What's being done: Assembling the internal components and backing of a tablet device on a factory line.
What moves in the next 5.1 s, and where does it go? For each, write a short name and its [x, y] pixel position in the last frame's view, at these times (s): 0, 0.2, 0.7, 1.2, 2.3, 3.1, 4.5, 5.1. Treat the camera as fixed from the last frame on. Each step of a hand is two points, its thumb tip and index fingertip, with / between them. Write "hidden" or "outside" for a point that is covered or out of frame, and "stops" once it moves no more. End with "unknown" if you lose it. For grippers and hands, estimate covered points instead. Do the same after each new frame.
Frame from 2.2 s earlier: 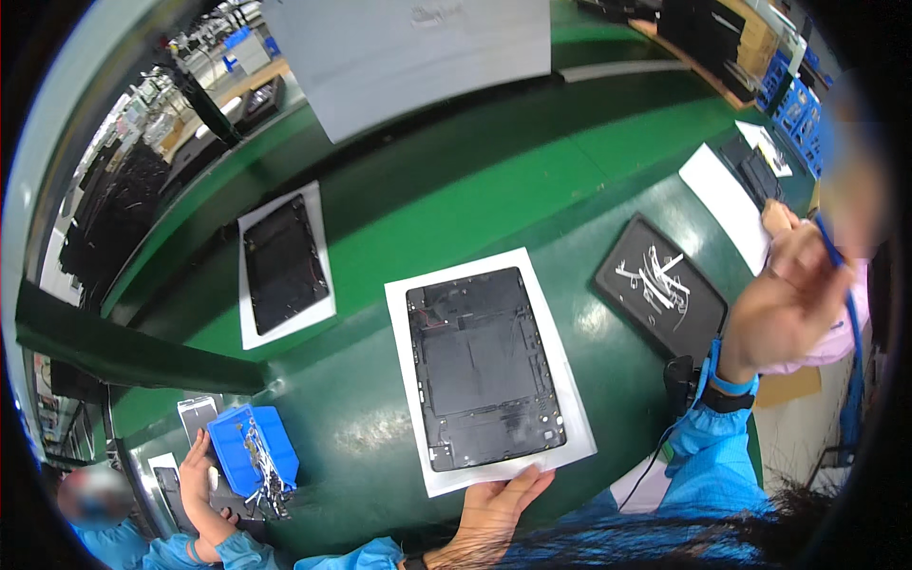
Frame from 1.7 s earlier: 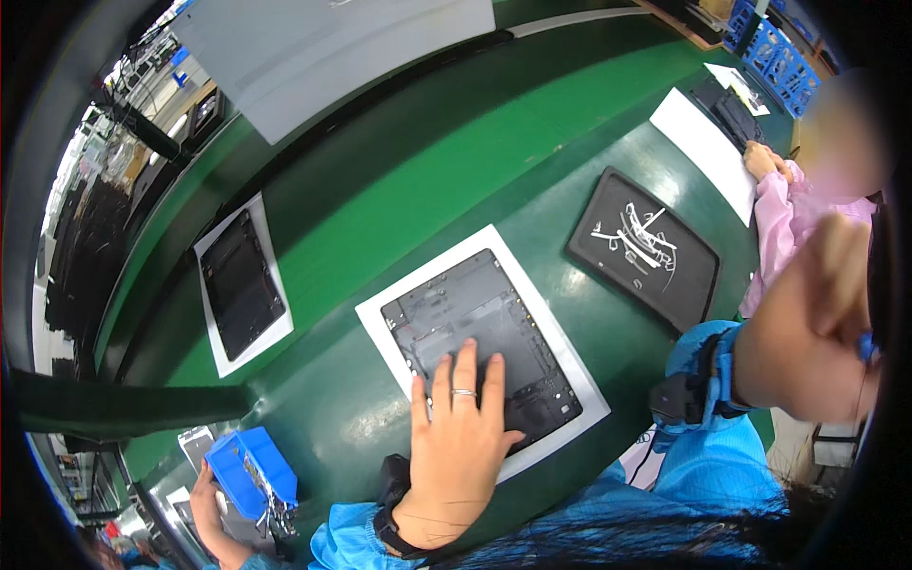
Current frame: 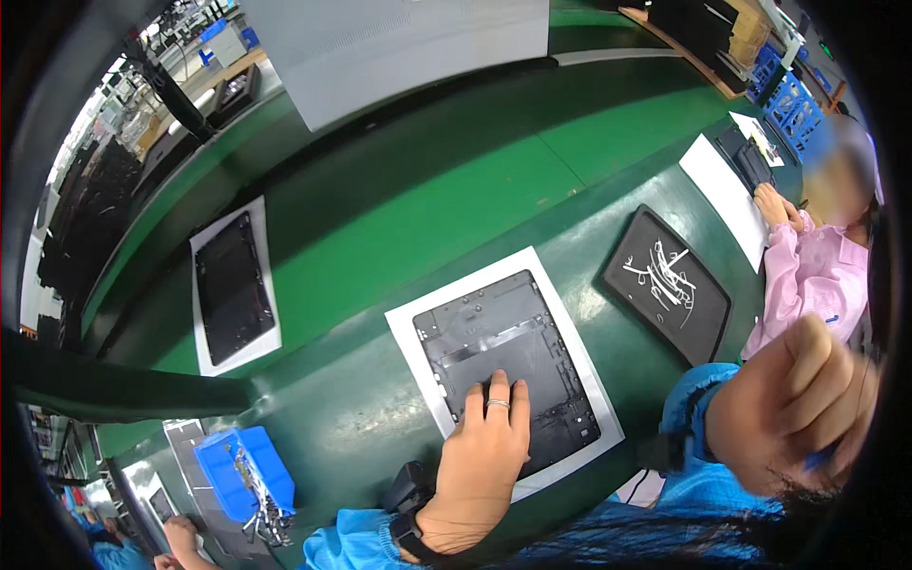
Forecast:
black tablet housing with white foam sheet: [504, 363] [504, 363] [504, 363] [504, 363] [501, 375] [504, 360] [502, 369] [479, 434]
blue pen-shaped tool: [818, 459] [477, 254] [437, 308] [434, 311] [463, 382] [610, 408] [568, 194] [568, 194]
left hand: [510, 449]/[508, 384] [517, 445]/[507, 378] [493, 424]/[470, 358] [488, 426]/[471, 364] [441, 349]/[438, 300] [550, 459]/[551, 390] [399, 304]/[396, 288] [370, 466]/[358, 428]
right hand: [828, 382]/[792, 422] [463, 282]/[465, 282] [422, 327]/[424, 323] [424, 326]/[429, 320] [454, 407]/[456, 396] [589, 422]/[593, 412] [580, 338]/[599, 341] [584, 411]/[574, 413]

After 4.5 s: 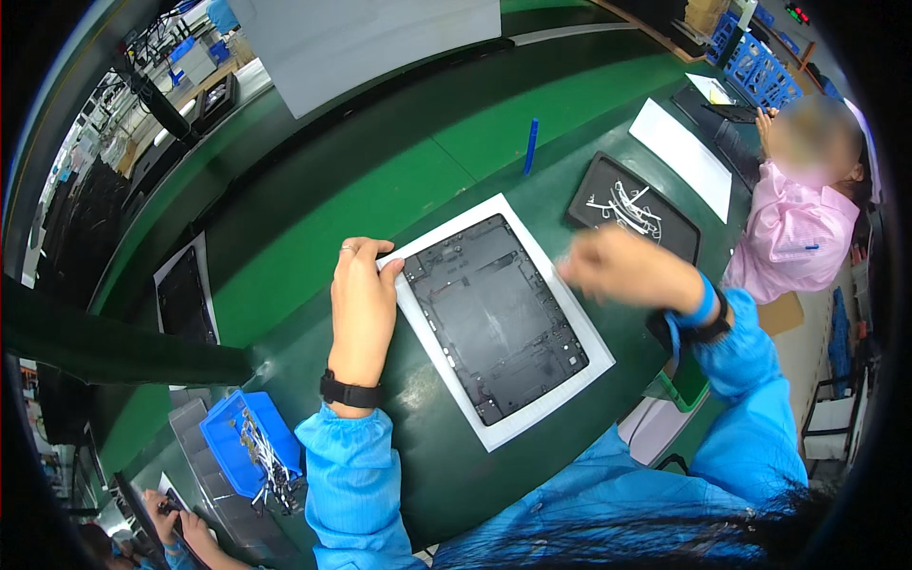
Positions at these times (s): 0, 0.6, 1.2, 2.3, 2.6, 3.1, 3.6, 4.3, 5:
black tablet housing with white foam sheet: [493, 319] [474, 377] [463, 374] [475, 360] stops
thin black flex cable with yellow tip: hidden hidden hidden hidden [198, 445] [179, 449] [411, 318] [428, 288] [436, 307]
left hand: [390, 264]/[387, 250] [375, 424]/[360, 385] [560, 483]/[552, 458] [259, 431]/[248, 437] [200, 445]/[199, 454] [167, 445]/[167, 447] [413, 333]/[404, 288] [417, 295]/[417, 262] [431, 275]/[447, 269]
right hand: [561, 275]/[580, 281] [576, 350]/[567, 356] [528, 312]/[540, 309] [724, 226]/[707, 247] [587, 477]/[578, 438] [557, 487]/[551, 445] [440, 333]/[432, 318] [453, 297]/[450, 285] [605, 245]/[599, 246]

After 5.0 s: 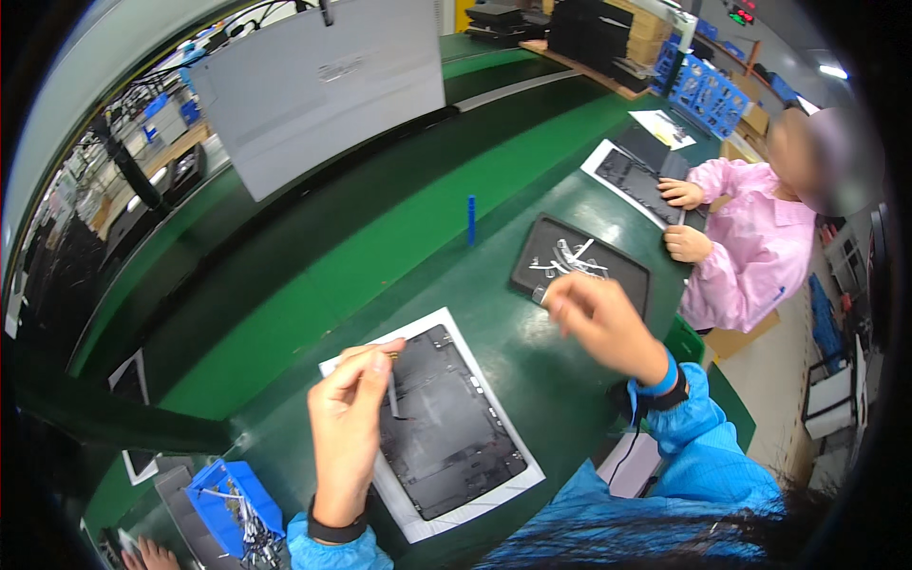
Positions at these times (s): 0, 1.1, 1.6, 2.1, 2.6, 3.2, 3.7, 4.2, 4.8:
thin black flex cable with yellow tip: [392, 382] [463, 407] [455, 394] [446, 400] [391, 384] [390, 394] [387, 397] [409, 382] [415, 383]
left hand: [384, 354]/[400, 345] [460, 419]/[456, 397] [437, 400]/[439, 386] [397, 423]/[405, 410] [359, 422]/[344, 390] [366, 434]/[363, 405] [368, 443]/[376, 404] [394, 437]/[383, 403] [392, 432]/[387, 400]
right hand: [553, 305]/[549, 306] [479, 414]/[489, 401] [506, 393]/[497, 377] [554, 334]/[544, 305] [388, 388]/[405, 389] [394, 390]/[407, 384] [395, 391]/[409, 385] [434, 375]/[451, 374] [440, 374]/[451, 370]

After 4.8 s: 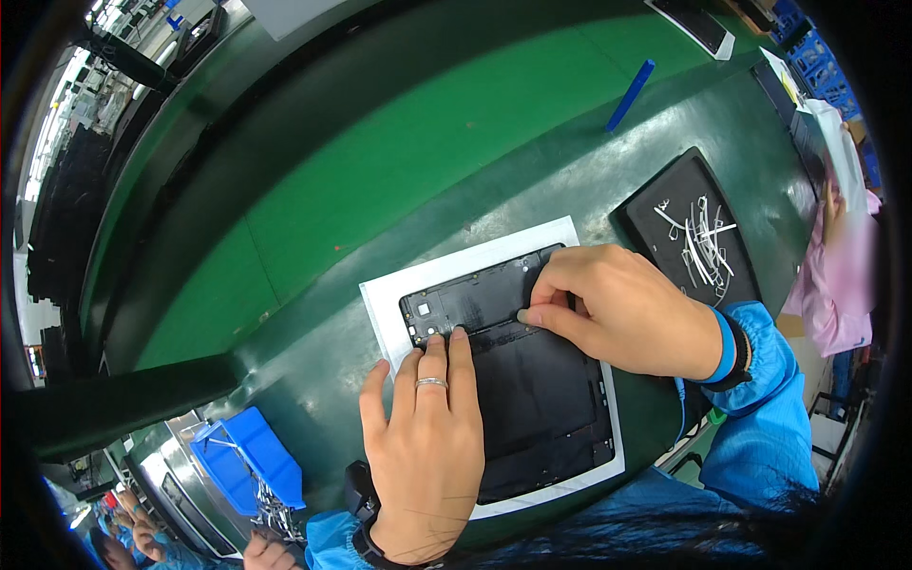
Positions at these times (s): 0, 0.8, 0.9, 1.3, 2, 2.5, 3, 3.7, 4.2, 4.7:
black tablet housing with white foam sheet: [509, 373] [509, 373] [509, 373] [509, 373] [509, 373] [509, 373] [509, 373] [526, 367] [508, 362] [513, 360]
blue pen-shaped tool: [630, 95] [630, 95] [630, 95] [630, 95] [630, 95] [630, 95] [630, 95] [630, 95] [630, 95] [594, 212]
thin black flex cable with yellow tip: [499, 325] [500, 321] [502, 321] [502, 321] [502, 321] [505, 316] [502, 321] [498, 343] stops
left hand: [455, 391]/[453, 343] [467, 384]/[458, 336] [469, 383]/[459, 333] [470, 380]/[455, 331] [477, 383]/[458, 330] [481, 381]/[458, 325] [482, 382]/[474, 330] [459, 396]/[414, 397] [465, 436]/[412, 399] [478, 448]/[469, 393]
right hand: [538, 318]/[552, 311] [542, 317]/[562, 315] [546, 317]/[562, 313] [547, 318]/[560, 313] [548, 322]/[561, 313] [547, 320]/[564, 314] [536, 312]/[593, 302] [598, 401]/[622, 391] [607, 338]/[626, 327] [560, 227]/[565, 222]

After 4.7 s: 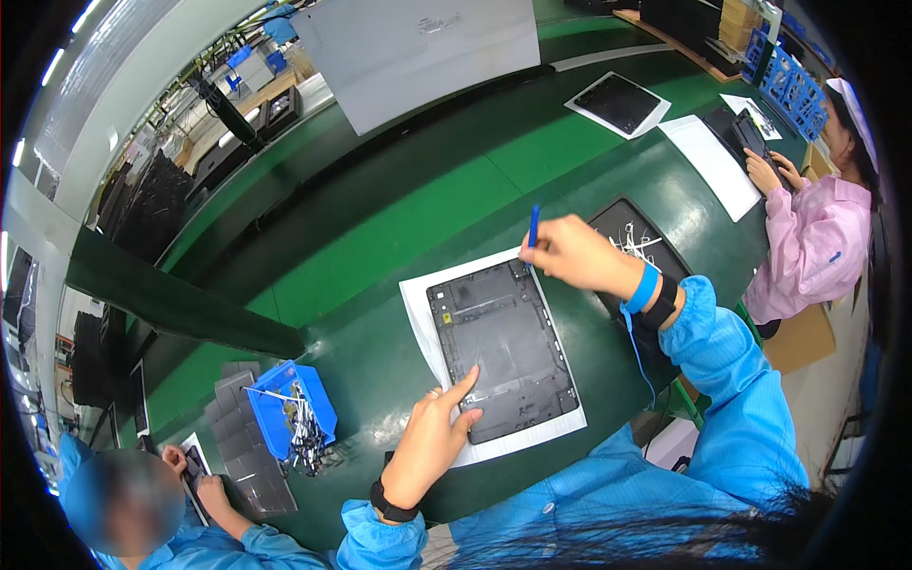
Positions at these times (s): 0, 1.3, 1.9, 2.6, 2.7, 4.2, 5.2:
black tablet housing with white foam sheet: [502, 349] [506, 355] [507, 351] [510, 358] [510, 359] [415, 227] [322, 253]
blue pen-shaped tool: [533, 234] [590, 394] [482, 418] [509, 209] [518, 201] [553, 167] [553, 167]
thin black flex cable with yellow tip: [477, 309] [477, 309] [477, 309] [477, 309] [477, 309] [397, 185] hidden
left hand: [475, 417]/[470, 369] [474, 421]/[469, 365] [467, 402]/[442, 342] [476, 404]/[443, 353] [473, 405]/[442, 355] [390, 266]/[387, 251] [535, 169]/[535, 164]
right hand: [524, 252]/[531, 253] [579, 411]/[581, 405] [475, 437]/[478, 427] [486, 212]/[483, 229] [494, 204]/[493, 218] [550, 389]/[556, 385] [571, 420]/[570, 413]

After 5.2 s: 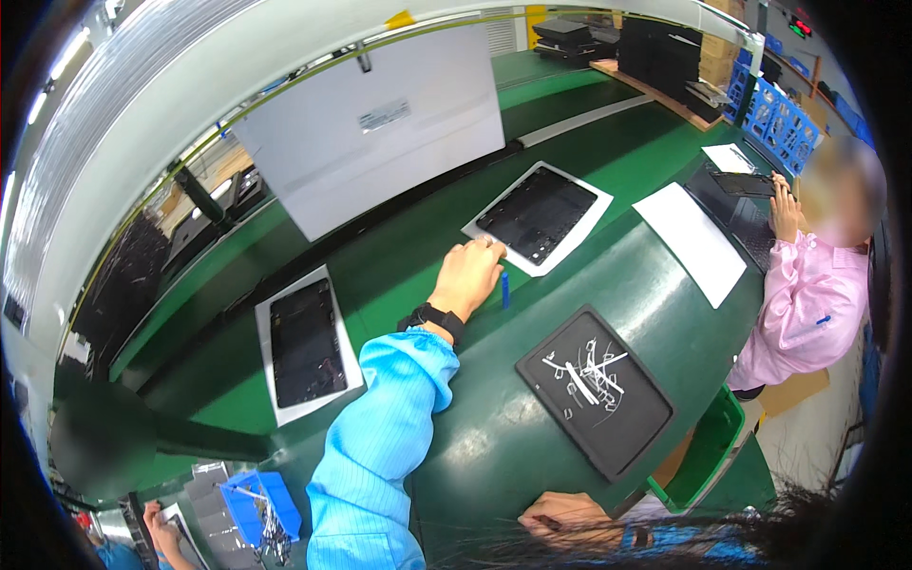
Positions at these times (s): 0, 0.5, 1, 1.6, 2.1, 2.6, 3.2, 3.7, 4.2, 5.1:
blue pen-shaped tool: [504, 289] [504, 289] [504, 289] [504, 289] [504, 289] [504, 289] [504, 289] [504, 289] [504, 289] [459, 291]
black tablet housing with white foam sheet: [537, 215] [527, 207] [508, 216] [378, 359] [412, 472] [442, 531] [452, 474] [435, 485] [447, 482] [447, 482]
left hand: [497, 268]/[497, 262] [492, 254]/[492, 248] [477, 235]/[467, 233] [401, 392]/[387, 374] [384, 517]/[377, 485] [379, 520]/[391, 479] [444, 390]/[431, 370] [437, 403]/[428, 392] [455, 446]/[431, 403] [449, 535]/[447, 480]
right hand: [525, 525]/[525, 518] [526, 529]/[525, 526] [535, 526]/[527, 517] [530, 506]/[533, 503] [566, 443]/[569, 428] [534, 487]/[537, 460] [536, 498]/[541, 480] [524, 541]/[524, 514] [556, 529]/[561, 513] [469, 301]/[482, 287]

